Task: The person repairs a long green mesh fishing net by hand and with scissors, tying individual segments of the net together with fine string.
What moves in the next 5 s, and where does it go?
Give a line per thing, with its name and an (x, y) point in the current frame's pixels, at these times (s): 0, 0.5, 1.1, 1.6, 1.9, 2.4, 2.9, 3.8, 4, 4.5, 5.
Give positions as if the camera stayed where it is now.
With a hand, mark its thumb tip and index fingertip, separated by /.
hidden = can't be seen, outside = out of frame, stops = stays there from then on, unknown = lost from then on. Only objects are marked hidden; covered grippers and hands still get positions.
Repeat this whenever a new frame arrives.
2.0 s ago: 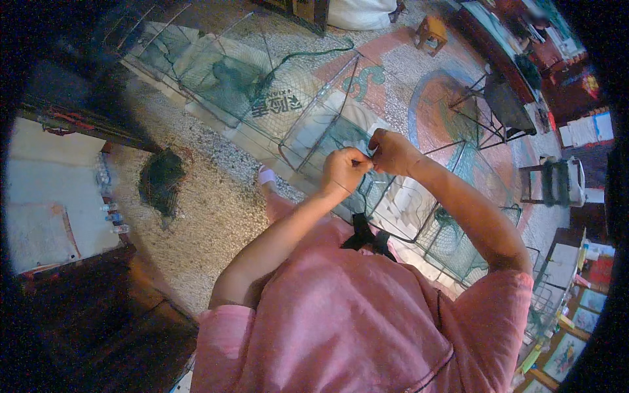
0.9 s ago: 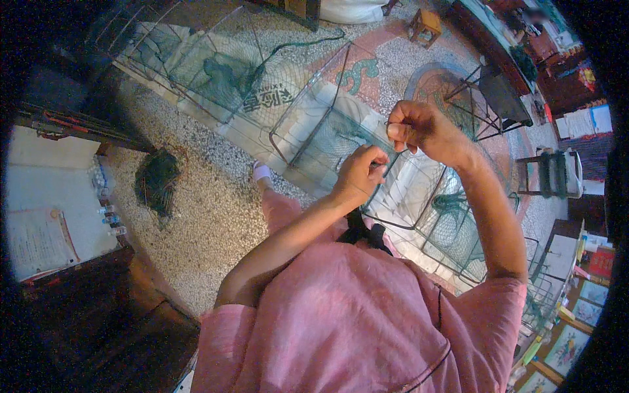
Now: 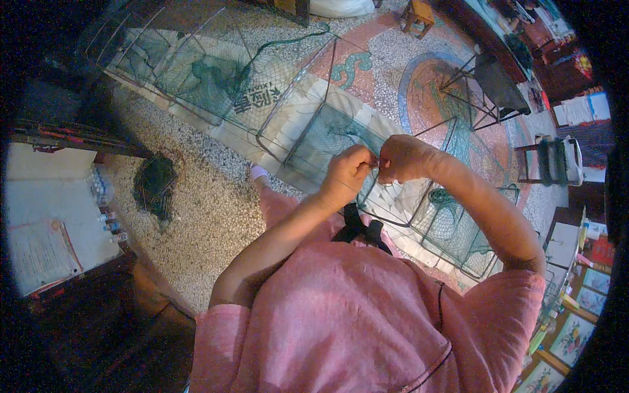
fine dark string: (371, 175) (368, 176) (365, 181) (358, 180) (353, 178) (347, 182) (346, 181) (350, 183) (346, 182) (348, 181) (338, 182)
left hand: (367, 164)/(370, 163) (366, 163)/(368, 162) (380, 167)/(373, 165) (377, 162)/(369, 157) (370, 157)/(364, 156) (368, 155)/(359, 155) (367, 156)/(365, 150) (361, 156)/(358, 158) (358, 154)/(355, 155) (367, 157)/(366, 157) (366, 153)/(368, 159)
right hand: (380, 177)/(397, 177) (384, 175)/(391, 176) (381, 118)/(381, 122) (379, 113)/(383, 115) (376, 138)/(383, 140) (381, 150)/(380, 147) (382, 148)/(381, 146) (367, 155)/(368, 153) (367, 154)/(369, 151) (373, 155)/(380, 152) (376, 160)/(372, 157)

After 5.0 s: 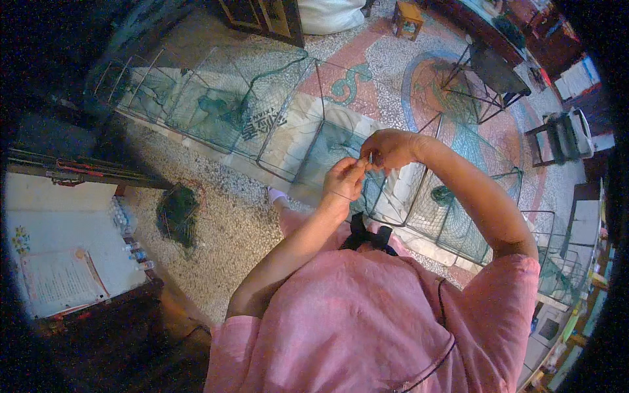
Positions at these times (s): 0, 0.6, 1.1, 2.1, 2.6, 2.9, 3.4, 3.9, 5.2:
long green mesh fishing net: (344, 149) (347, 144) (348, 142) (347, 145) (348, 144) (347, 141) (344, 142) (357, 143) (373, 159)
fine dark string: (342, 193) (340, 189) (342, 188) (350, 193) (350, 183) (353, 181) (350, 177) (362, 165) (379, 148)
left hand: (363, 161)/(367, 167) (371, 162)/(374, 169) (374, 160)/(374, 162) (384, 158)/(378, 152) (386, 160)/(390, 157) (382, 154)/(385, 150) (381, 151)/(379, 147) (415, 135)/(418, 138) (420, 124)/(419, 126)
right hand: (375, 167)/(371, 165) (371, 155)/(378, 151) (374, 154)/(385, 155) (383, 125)/(383, 129) (409, 140)/(409, 136) (398, 162)/(397, 155) (391, 160)/(387, 154) (422, 101)/(424, 100) unknown

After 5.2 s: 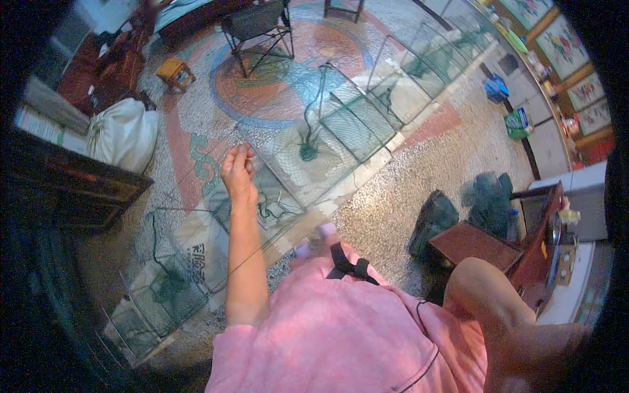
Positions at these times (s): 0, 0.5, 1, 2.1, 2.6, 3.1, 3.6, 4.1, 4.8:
long green mesh fishing net: (260, 192) (281, 175) stops
fine dark string: (248, 192) (234, 204) (234, 243) (372, 202) (384, 185) (383, 180) hidden hidden hidden
left hand: (243, 147)/(245, 147) (224, 176)/(227, 177) (221, 219)/(222, 216) (378, 197)/(379, 195) (390, 181)/(391, 180) (390, 177)/(391, 176) (377, 181)/(379, 180) (376, 181)/(377, 180) (380, 180)/(382, 180)

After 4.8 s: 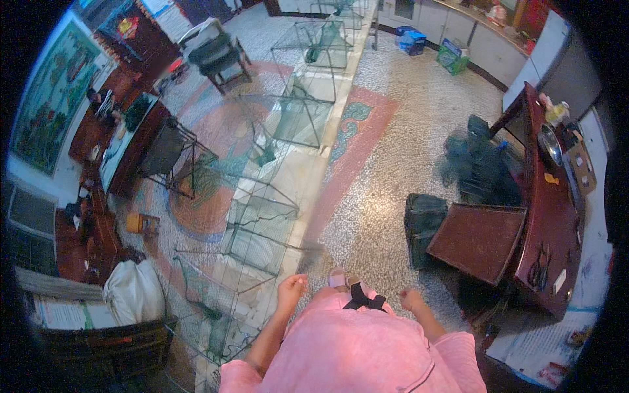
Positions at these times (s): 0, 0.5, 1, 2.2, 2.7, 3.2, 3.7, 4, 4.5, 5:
left hand: (301, 281)/(306, 277) (306, 278)/(310, 276) (304, 278)/(309, 274) (330, 249)/(333, 246) (408, 234)/(409, 236) (411, 252)/(412, 251) (384, 276)/(386, 272) (361, 301)/(363, 296) (362, 341)/(359, 331) (394, 354)/(390, 339)
right hand: (403, 299)/(403, 296) (401, 305)/(401, 302) (400, 302)/(401, 297) (408, 292)/(409, 288) (431, 304)/(433, 304) (445, 287)/(445, 286) (445, 277)/(444, 273) (434, 289)/(431, 284) (425, 295)/(425, 292) (414, 287)/(417, 282)

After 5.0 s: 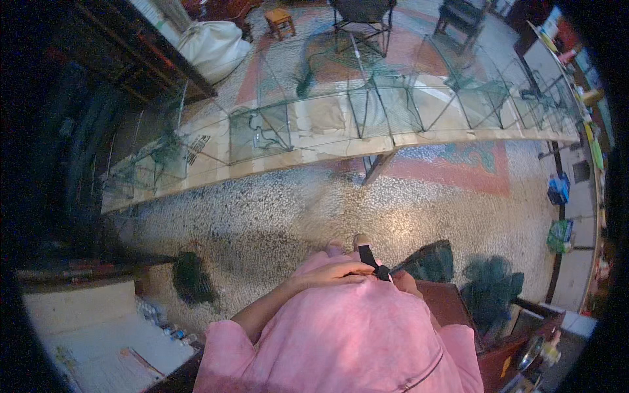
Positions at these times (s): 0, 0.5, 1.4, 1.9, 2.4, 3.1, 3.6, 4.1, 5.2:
long green mesh fishing net: (270, 118) (270, 118) (270, 118) (270, 118) (270, 118) (270, 118) (270, 118) (291, 121) (264, 131)
fine dark string: hidden hidden hidden hidden hidden hidden hidden (167, 177) (145, 189)
left hand: (362, 282)/(371, 270) (372, 282)/(376, 270) (299, 280)/(304, 268) (266, 286)/(271, 277) (245, 280)/(250, 274) (177, 212)/(181, 209) (158, 178)/(158, 176) (169, 156)/(166, 154) (150, 161)/(150, 161)
right hand: (392, 277)/(396, 278) (407, 275)/(408, 276) (365, 252)/(368, 253) (348, 253)/(354, 252) (342, 251)/(346, 248) (291, 216)/(295, 214) (297, 227)/(301, 226) (220, 222)/(226, 221) (152, 156)/(151, 155)

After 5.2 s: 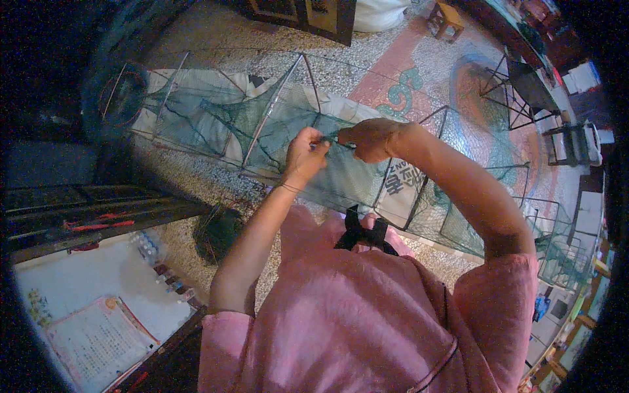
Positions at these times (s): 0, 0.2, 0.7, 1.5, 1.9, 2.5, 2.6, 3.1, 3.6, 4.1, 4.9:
long green mesh fishing net: (467, 201) (469, 200) (471, 200) (476, 196) (473, 195) (480, 199) (482, 199) (484, 200) (477, 198) stops
fine dark string: (293, 185) (295, 184) (297, 178) (291, 172) (292, 177) (287, 169) (288, 171) (288, 172) (291, 172) (293, 172) (340, 197)
left hand: (327, 144)/(323, 139) (329, 147)/(324, 142) (329, 139)/(323, 131) (326, 124)/(319, 119) (323, 129)/(318, 126) (318, 126)/(313, 122) (317, 126)/(313, 123) (318, 127)/(314, 125) (314, 132)/(311, 130) (316, 130)/(312, 127) (371, 158)/(361, 152)
right hand: (359, 156)/(343, 141) (357, 160)/(340, 139) (380, 150)/(378, 148) (388, 152)/(391, 149) (385, 154)/(390, 149) (386, 155)/(396, 150) (386, 155)/(395, 150) (391, 157)/(397, 154) (391, 159)/(396, 157) (390, 157)/(393, 153) (378, 151)/(373, 152)

